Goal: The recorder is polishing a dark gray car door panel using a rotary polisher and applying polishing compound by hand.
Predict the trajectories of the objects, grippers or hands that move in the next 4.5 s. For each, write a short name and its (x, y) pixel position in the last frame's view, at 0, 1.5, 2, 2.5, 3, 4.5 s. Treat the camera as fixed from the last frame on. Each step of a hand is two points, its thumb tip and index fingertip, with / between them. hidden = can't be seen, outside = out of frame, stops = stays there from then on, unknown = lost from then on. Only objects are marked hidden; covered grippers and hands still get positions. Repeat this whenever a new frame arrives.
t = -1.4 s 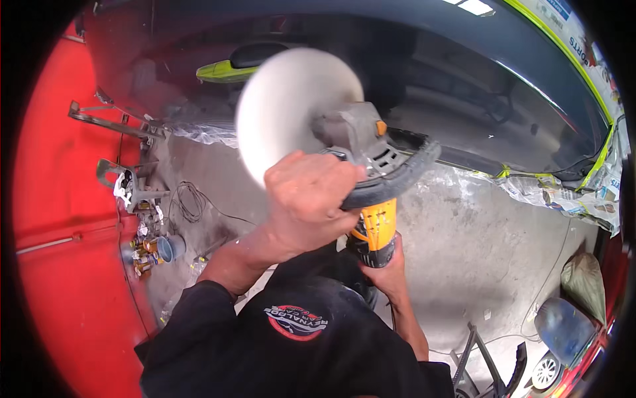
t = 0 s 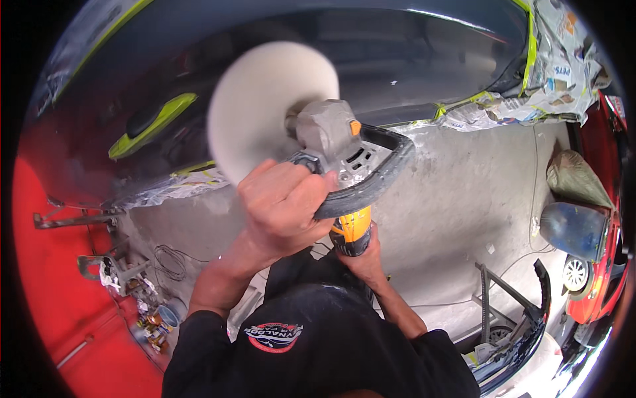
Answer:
yellow rotary polisher with white wool pad: (333, 164) (107, 185) (295, 116) (244, 104) (65, 169) hidden
left hand: (326, 188)/(314, 196) (69, 209)/(63, 212) (200, 120)/(177, 118) (120, 153)/(107, 178) unknown
right hand: (336, 251)/(359, 218) (193, 259)/(201, 207) (338, 245)/(383, 212) (346, 254)/(392, 203) (265, 314)/(292, 224) (103, 278)/(56, 188)

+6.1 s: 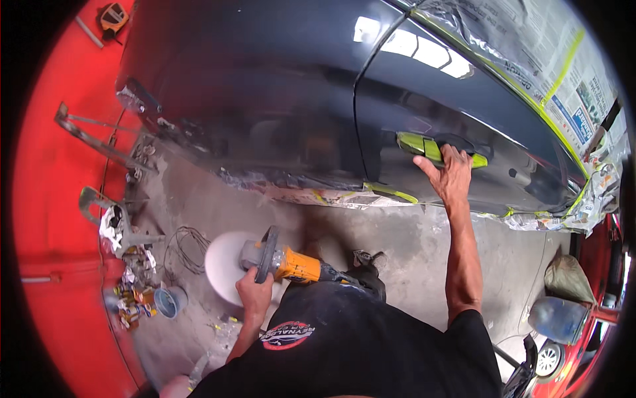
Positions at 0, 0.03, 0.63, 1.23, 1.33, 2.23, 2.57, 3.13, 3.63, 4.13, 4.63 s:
yellow rotary polisher with white wool pad: (280, 262) (274, 256) (264, 243) (272, 243) (273, 241) (314, 245) (351, 256) (344, 285) (319, 249) (322, 157) (313, 180)
dark gray car door: (477, 164) (476, 160) (474, 144) (470, 153) (467, 149) (456, 118) stops
left hand: (268, 273)/(262, 274) (263, 271)/(257, 271) (253, 252)/(248, 253) (262, 253)/(258, 252) (262, 251)/(259, 251) (306, 267)/(299, 266) (346, 292)/(336, 294) (321, 283)/(324, 274) (319, 234)/(321, 229) (329, 152)/(324, 144) (315, 175)/(306, 167)
right hand: (413, 158)/(440, 158) (412, 158)/(440, 158) (408, 157)/(437, 153) (405, 182)/(433, 173) (408, 165)/(436, 160) (352, 276)/(355, 251) (362, 298)/(364, 265) (349, 324)/(356, 317) (275, 353)/(274, 358) (251, 287)/(244, 298) (262, 309)/(250, 312)

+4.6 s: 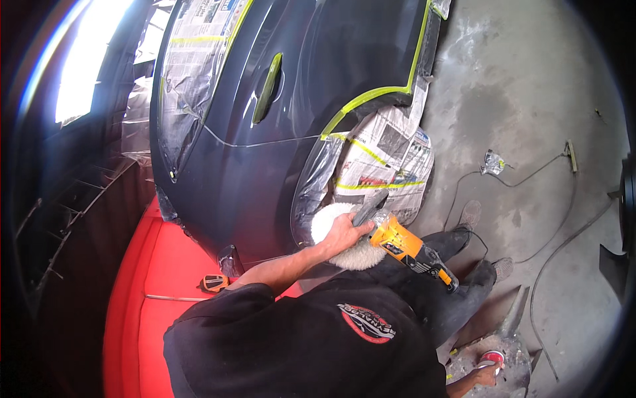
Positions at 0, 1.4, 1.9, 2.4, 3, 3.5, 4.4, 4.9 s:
yellow rotary polisher with white wool pad: (382, 229) (377, 228) (375, 226) (373, 233) (363, 219) (333, 188) (371, 137) (377, 128)
left hand: (371, 225)/(365, 230) (364, 227)/(362, 229) (363, 226)/(357, 232) (363, 236)/(360, 240) (353, 231)/(352, 232) (328, 196)/(329, 202) (367, 141)/(370, 149) (372, 133)/(374, 138)
right hand: (501, 361)/(493, 374) (481, 353)/(477, 361) (480, 351)/(476, 356) (496, 358)/(487, 369) (542, 288)/(525, 284) (427, 28)/(404, 44) outside outside

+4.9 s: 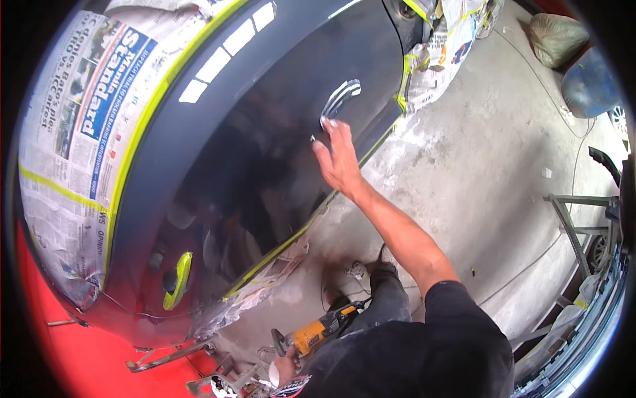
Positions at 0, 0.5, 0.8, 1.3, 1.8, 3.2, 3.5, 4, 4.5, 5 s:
yellow rotary polisher with white wool pad: (295, 341) (298, 336) (297, 336) (298, 344) (294, 350) (305, 334) (310, 331) (314, 329) (314, 322) (318, 321)
left hand: (293, 350)/(294, 354) (297, 343)/(299, 348) (298, 341)/(301, 348) (302, 348)/(304, 353) (294, 355)/(296, 359) (306, 343)/(303, 347) (311, 344)/(308, 349) (315, 341)/(311, 349) (315, 337)/(310, 341) (320, 334)/(316, 338)
right hand: (320, 142)/(329, 122) (346, 97)/(349, 75) (314, 165)/(318, 135) (238, 271)/(219, 239) (247, 216)/(254, 181) (331, 155)/(343, 134) (355, 128)/(367, 115) (362, 93)/(371, 73) (409, 95)/(393, 96) (361, 119)/(368, 104)

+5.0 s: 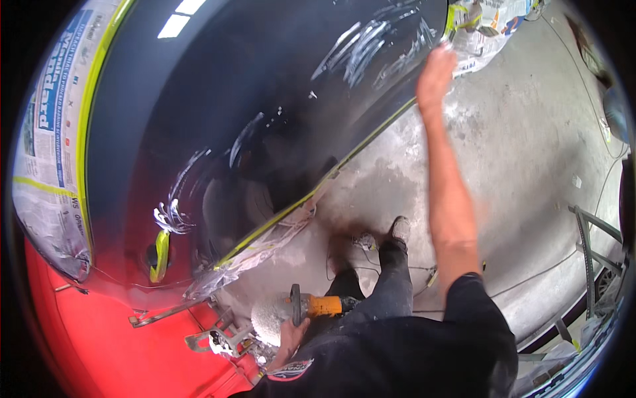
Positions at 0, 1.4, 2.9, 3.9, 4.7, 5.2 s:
yellow rotary polisher with white wool pad: (307, 305) (299, 297) (333, 325) (304, 320) (284, 300) (313, 310)
left hand: (308, 321)/(304, 324) (290, 298)/(288, 292) (328, 330)/(322, 327) (300, 327)/(295, 326) (282, 308)/(280, 306) (309, 319)/(308, 324)
right hand: (374, 70)/(386, 52) (351, 380)/(357, 382) (337, 368)/(335, 369) (410, 354)/(400, 351) (398, 238)/(386, 237) (419, 106)/(411, 116)

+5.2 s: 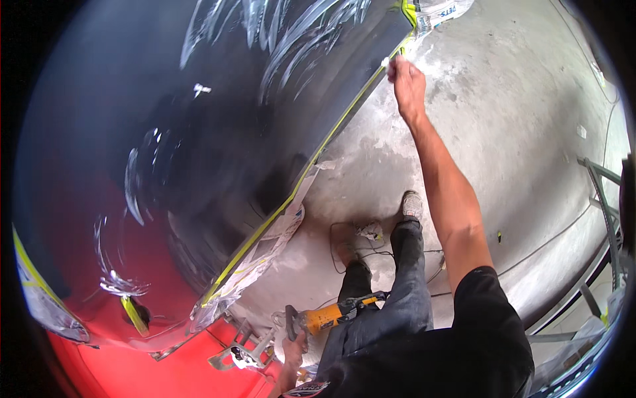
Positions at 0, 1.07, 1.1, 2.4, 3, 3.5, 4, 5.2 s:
yellow rotary polisher with white wool pad: (306, 320) (316, 309) (316, 309) (304, 305) (296, 305) (291, 306) (292, 306) (297, 305)
left hand: (302, 331)/(303, 337) (316, 326)/(315, 328) (316, 326)/(315, 327) (300, 320)/(299, 326) (292, 319)/(289, 325) (288, 320)/(288, 324) (289, 319)/(289, 322) (296, 318)/(297, 322)
right hand: (401, 58)/(391, 73) (409, 51)/(394, 50) (416, 55)/(402, 54) (303, 186)/(302, 177) (294, 207)/(292, 200) (270, 211)/(275, 188) (318, 147)/(311, 131) (224, 267)/(205, 212)

